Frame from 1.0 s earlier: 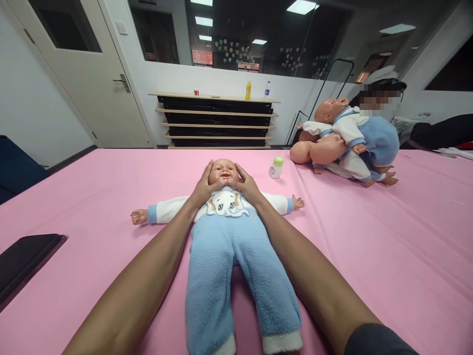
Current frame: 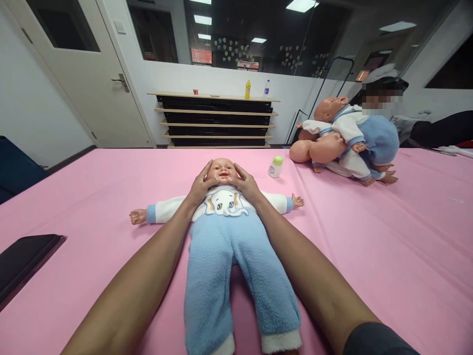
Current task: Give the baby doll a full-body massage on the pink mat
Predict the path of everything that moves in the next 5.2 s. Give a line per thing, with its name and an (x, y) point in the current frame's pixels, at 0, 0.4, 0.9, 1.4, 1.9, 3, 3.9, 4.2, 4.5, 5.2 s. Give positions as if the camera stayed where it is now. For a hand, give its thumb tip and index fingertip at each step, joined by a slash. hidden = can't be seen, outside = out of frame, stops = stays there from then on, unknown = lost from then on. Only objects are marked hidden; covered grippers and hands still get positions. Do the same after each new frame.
right hand: (230, 179)/(236, 163) (229, 180)/(236, 163) (234, 175)/(236, 163) (233, 175)/(236, 163) (235, 173)/(235, 164) (232, 178)/(236, 163) (237, 171)/(236, 164) (228, 181)/(236, 163) unknown

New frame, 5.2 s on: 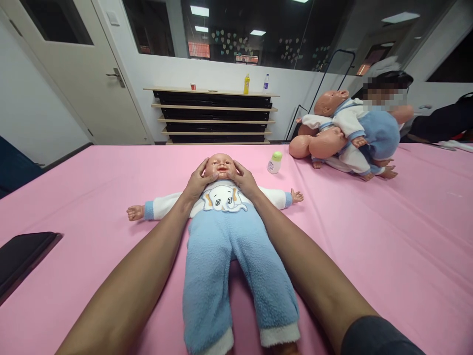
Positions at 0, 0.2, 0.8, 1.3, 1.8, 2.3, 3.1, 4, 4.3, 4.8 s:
left hand: (216, 172)/(210, 158) (208, 165)/(210, 158) (216, 175)/(209, 157) (214, 178)/(209, 156) (219, 177)/(210, 157) stops

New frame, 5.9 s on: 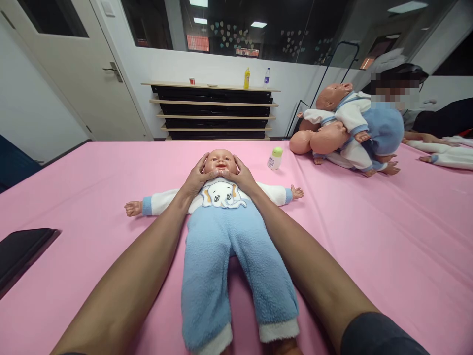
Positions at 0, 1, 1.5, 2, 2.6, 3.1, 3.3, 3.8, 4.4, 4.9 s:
left hand: (218, 171)/(210, 154) (213, 165)/(209, 154) (210, 163)/(209, 154) (211, 163)/(209, 154) (214, 166)/(210, 153) (210, 163)/(209, 154) (218, 171)/(209, 153) (214, 166)/(210, 154) (215, 167)/(209, 154) (222, 177)/(209, 153)
right hand: (226, 171)/(235, 154) (233, 161)/(235, 153) (234, 162)/(235, 153) (234, 162)/(235, 153) (235, 161)/(235, 153) (233, 163)/(234, 153) (228, 169)/(234, 153) (233, 163)/(234, 153) (231, 164)/(234, 153) (225, 171)/(234, 152)

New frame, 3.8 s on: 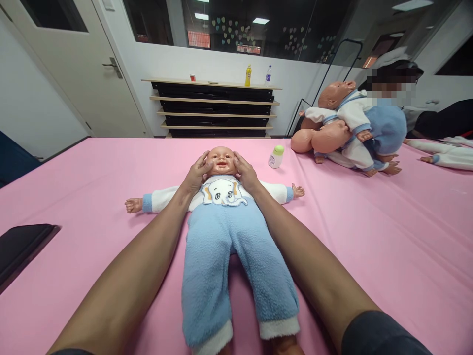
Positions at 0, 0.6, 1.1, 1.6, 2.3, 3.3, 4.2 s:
left hand: (215, 163)/(210, 151) (215, 164)/(210, 151) (222, 174)/(210, 150) (221, 172)/(211, 151) stops
right hand: (234, 160)/(235, 150) (232, 161)/(235, 150) (226, 168)/(235, 150) stops

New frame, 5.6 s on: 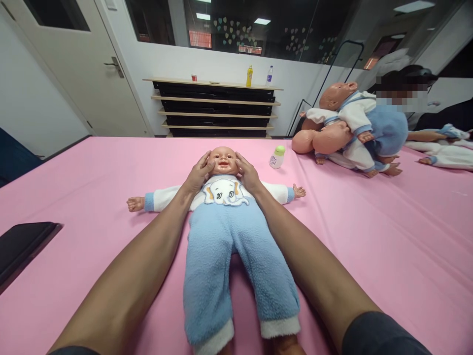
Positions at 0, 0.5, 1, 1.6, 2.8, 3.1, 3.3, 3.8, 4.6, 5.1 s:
left hand: (217, 163)/(213, 151) (214, 161)/(211, 151) (215, 162)/(212, 151) (214, 161)/(212, 151) (216, 164)/(212, 151) (220, 170)/(212, 151) (213, 161)/(211, 151) (213, 160)/(212, 151) (221, 169)/(212, 151) (223, 172)/(212, 150)
right hand: (236, 159)/(237, 151) (235, 161)/(236, 151) (235, 160)/(237, 151) (235, 161)/(237, 151) (235, 161)/(237, 151) (229, 167)/(237, 151) (235, 161)/(237, 151) (235, 160)/(237, 151) (229, 169)/(237, 151) (228, 170)/(238, 151)

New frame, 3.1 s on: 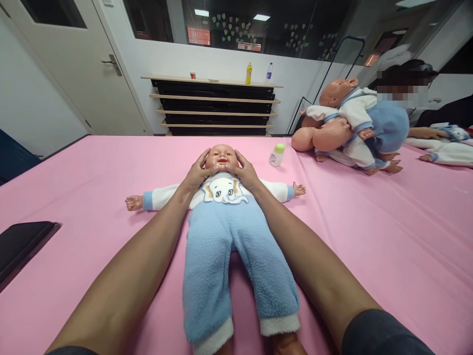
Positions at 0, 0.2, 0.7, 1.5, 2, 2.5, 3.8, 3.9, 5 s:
left hand: (220, 168)/(211, 149) (212, 159)/(210, 150) (212, 158)/(211, 149) (221, 168)/(211, 149) (222, 170)/(211, 149) (215, 161)/(211, 149) (212, 157)/(210, 149) (211, 160)/(207, 150) (267, 136)/(269, 145)
right hand: (228, 165)/(237, 149) (234, 159)/(236, 149) (234, 158)/(236, 149) (228, 167)/(237, 149) (227, 168)/(237, 149) (236, 158)/(236, 150) (234, 157)/(235, 150) (238, 155)/(238, 151) (281, 159)/(280, 140)

